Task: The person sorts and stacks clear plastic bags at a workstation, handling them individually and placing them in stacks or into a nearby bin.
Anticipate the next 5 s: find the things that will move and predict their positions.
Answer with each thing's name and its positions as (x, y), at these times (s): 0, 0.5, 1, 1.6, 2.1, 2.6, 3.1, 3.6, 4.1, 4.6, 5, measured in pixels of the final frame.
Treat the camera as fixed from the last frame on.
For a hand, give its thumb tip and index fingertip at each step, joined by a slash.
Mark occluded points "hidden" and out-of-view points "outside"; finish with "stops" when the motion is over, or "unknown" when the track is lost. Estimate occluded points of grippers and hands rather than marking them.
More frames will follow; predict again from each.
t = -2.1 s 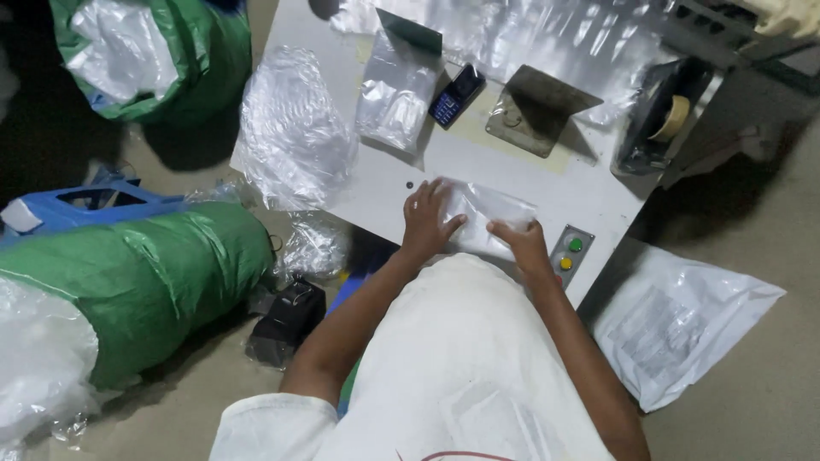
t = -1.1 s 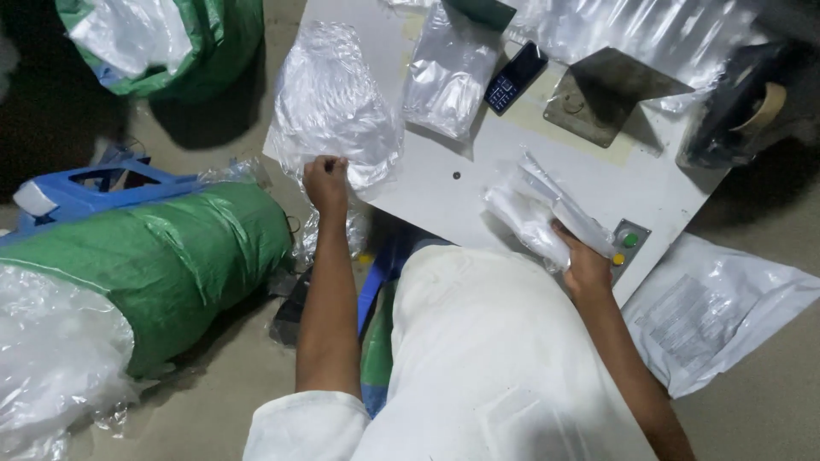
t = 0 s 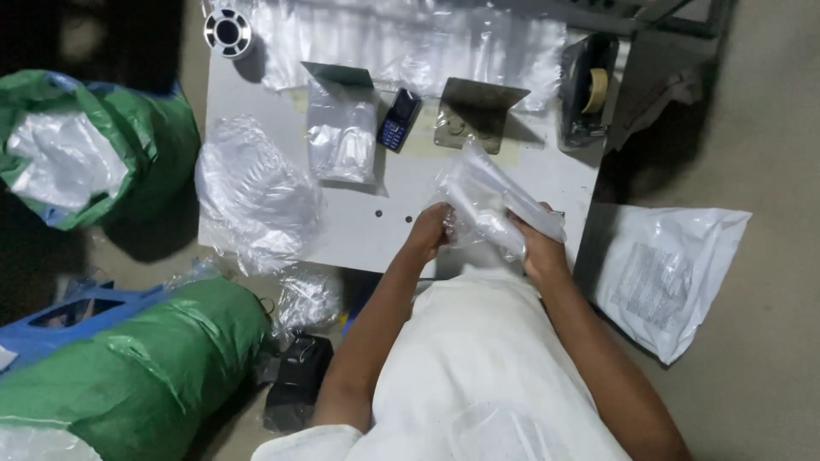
folded bundle of clear plastic bags: (500, 202) (527, 235) (491, 210) (457, 227) (464, 248) (468, 251) (483, 210) (483, 215) (503, 236) (475, 242) (419, 211)
clear plastic wrapper bag: (459, 211) (484, 193) (478, 204) (457, 227) (465, 248) (468, 251) (484, 210) (483, 215) (503, 236) (475, 242) (419, 211)
left hand: (452, 210)/(454, 210) (524, 216)/(521, 212) (543, 218)/(541, 221) (460, 213)/(465, 191) (461, 233)/(459, 225) (461, 233)/(456, 224) (479, 221)/(478, 216) (475, 226)/(479, 218) (493, 226)/(499, 218) (460, 229)/(460, 213) (397, 180)/(388, 168)
right hand: (506, 215)/(526, 208) (515, 248)/(518, 233) (504, 213)/(499, 217) (463, 216)/(473, 182) (479, 234)/(482, 227) (483, 229)/(482, 217) (603, 115)/(602, 125) (614, 163)/(613, 171) (521, 207)/(521, 226) (481, 234)/(492, 246) (435, 218)/(444, 211)

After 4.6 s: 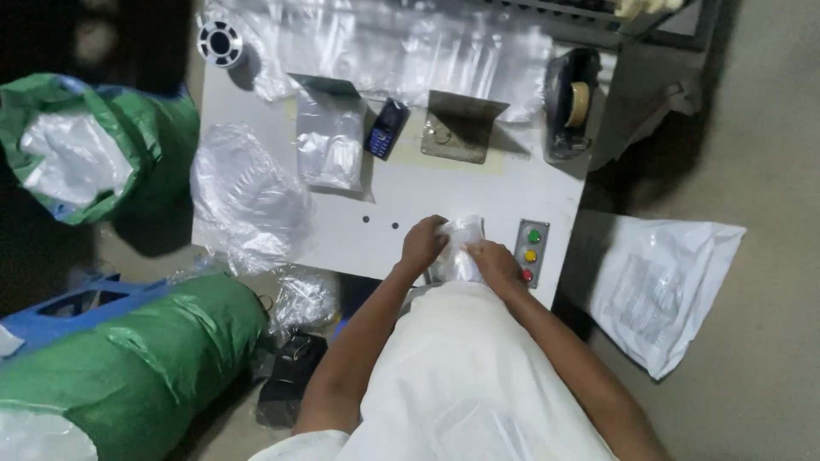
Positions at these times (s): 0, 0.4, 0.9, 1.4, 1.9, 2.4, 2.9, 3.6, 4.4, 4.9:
folded bundle of clear plastic bags: (459, 250) (400, 219) (323, 134) stops
clear plastic wrapper bag: (459, 250) (401, 219) (324, 134) (324, 137) (325, 140) (325, 140) (325, 140) hidden hidden hidden
stack of clear plastic bags: hidden hidden hidden hidden (472, 66) (472, 66) (472, 66) (487, 69) (564, 146) (520, 259)
stack of clear plastic bags: hidden hidden hidden hidden (322, 40) (322, 40) (322, 40) (275, 26) (451, 200) (440, 181)
left hand: (445, 237)/(446, 220) (378, 190)/(370, 177) (316, 123)/(287, 120) (321, 129)/(291, 120) (370, 214)/(356, 202) (441, 220)/(439, 227) (251, 122)/(271, 118) (231, 21)/(230, 45) (441, 164)/(422, 152) (496, 279)/(479, 290)
right hand: (463, 243)/(475, 254) (417, 226)/(428, 219) (332, 135)/(357, 141) (330, 129)/(345, 145) (442, 241)/(444, 269) (484, 250)/(482, 271) (493, 207)/(500, 201) (531, 90)/(548, 83) (575, 174)/(595, 147) (542, 254)/(541, 226)

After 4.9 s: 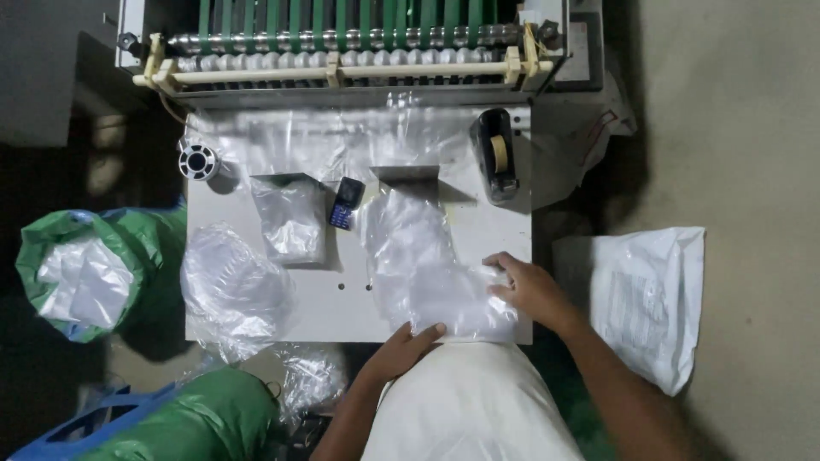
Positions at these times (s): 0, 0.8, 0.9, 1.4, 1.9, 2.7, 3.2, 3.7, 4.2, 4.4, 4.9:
stack of clear plastic bags: (464, 301) (452, 257) (443, 274) (460, 263) (442, 277) (343, 285) (399, 307) (422, 277) (427, 313) (427, 313) hidden
stack of clear plastic bags: (407, 237) (407, 237) (407, 237) (407, 237) (407, 237) (407, 237) (407, 237) (407, 237) (402, 238) (401, 255) (428, 316)
clear plastic wrapper bag: hidden hidden hidden hidden hidden (262, 291) (368, 268) (410, 274) (427, 313) (427, 313) hidden
left hand: (443, 324)/(438, 336) (454, 279)/(434, 278) (448, 264)/(441, 269) (496, 382)/(497, 339) (250, 293)/(243, 301) (320, 279)/(312, 284) (357, 252)/(366, 259) (445, 286)/(450, 280) (395, 256)/(369, 262) (398, 251)/(389, 252) (402, 328)/(408, 333)
right hand: (489, 292)/(485, 267) (471, 273)/(463, 265) (451, 287)/(444, 277) (458, 294)/(453, 278) (435, 285)/(442, 267) (339, 297)/(349, 277) (400, 305)/(388, 281) (444, 292)/(436, 280) (429, 244)/(459, 231) (432, 226)/(450, 224) (449, 305)/(446, 277)

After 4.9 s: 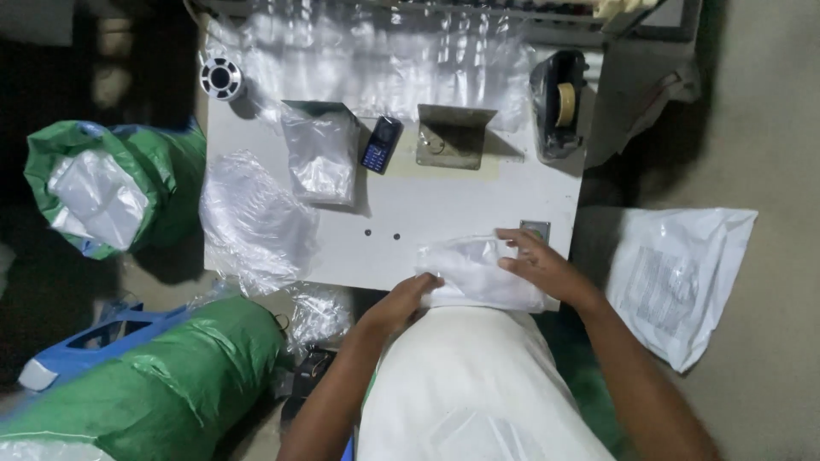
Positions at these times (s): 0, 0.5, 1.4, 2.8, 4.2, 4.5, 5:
stack of clear plastic bags: (477, 271) (468, 274) (509, 204) (422, 256) (408, 234) (401, 235) (376, 245)
clear plastic wrapper bag: hidden hidden hidden hidden hidden (280, 220) (380, 239)
left hand: (444, 280)/(444, 284) (457, 280)/(438, 268) (448, 260)/(449, 251) (416, 261)/(381, 229) (296, 225)/(293, 230) (298, 226)/(295, 228) (374, 219)/(373, 220)
right hand: (497, 262)/(494, 231) (517, 262)/(502, 266) (513, 225)/(523, 203) (427, 251)/(440, 236) (413, 262)/(419, 242) (405, 266)/(410, 244) (394, 252)/(398, 232)

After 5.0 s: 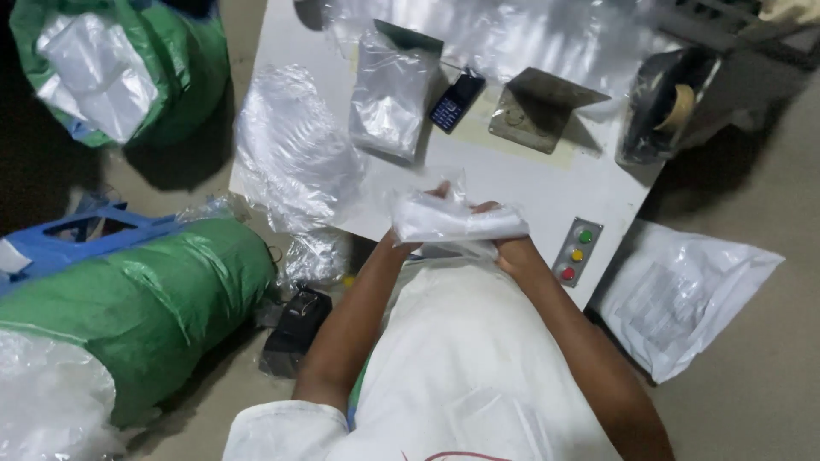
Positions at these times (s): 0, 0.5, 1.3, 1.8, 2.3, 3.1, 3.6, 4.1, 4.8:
stack of clear plastic bags: (459, 220) (521, 237) (543, 225) (520, 231) (503, 226) (490, 226) (495, 216) (506, 213) (492, 236)
clear plastic wrapper bag: (429, 205) (471, 198) (532, 211) (512, 230) (503, 226) (490, 226) (495, 216) (506, 213) (492, 236)
left hand: (429, 182)/(426, 183) (511, 195)/(503, 196) (576, 228)/(568, 226) (526, 235)/(524, 227) (484, 223)/(476, 202) (494, 213)/(494, 200) (501, 195)/(499, 189) (505, 193)/(510, 184) (500, 216)/(495, 210)
right hand: (463, 228)/(469, 207) (518, 245)/(531, 223) (571, 221)/(555, 221) (540, 226)/(537, 224) (526, 218)/(540, 199) (553, 298)/(575, 277) (543, 283)/(565, 269) (488, 257)/(493, 235) (511, 223)/(515, 210)

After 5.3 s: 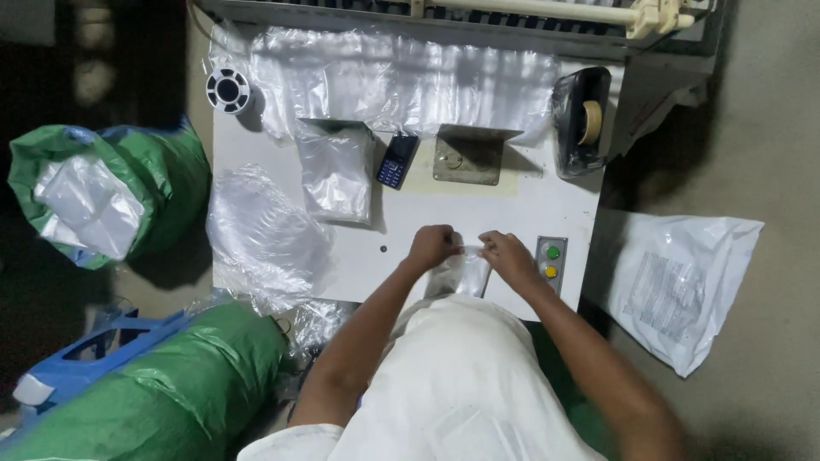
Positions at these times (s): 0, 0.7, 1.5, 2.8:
stack of clear plastic bags: (459, 271) (467, 223) (456, 264) (334, 178)
clear plastic wrapper bag: (459, 271) (467, 223) (456, 264) (334, 178)
left hand: (460, 250)/(451, 245) (457, 241)/(456, 239) (453, 239)/(446, 216) (366, 201)/(350, 197)
right hand: (482, 253)/(481, 237) (594, 183)/(601, 194) (464, 253)/(481, 259) (598, 225)/(590, 224)

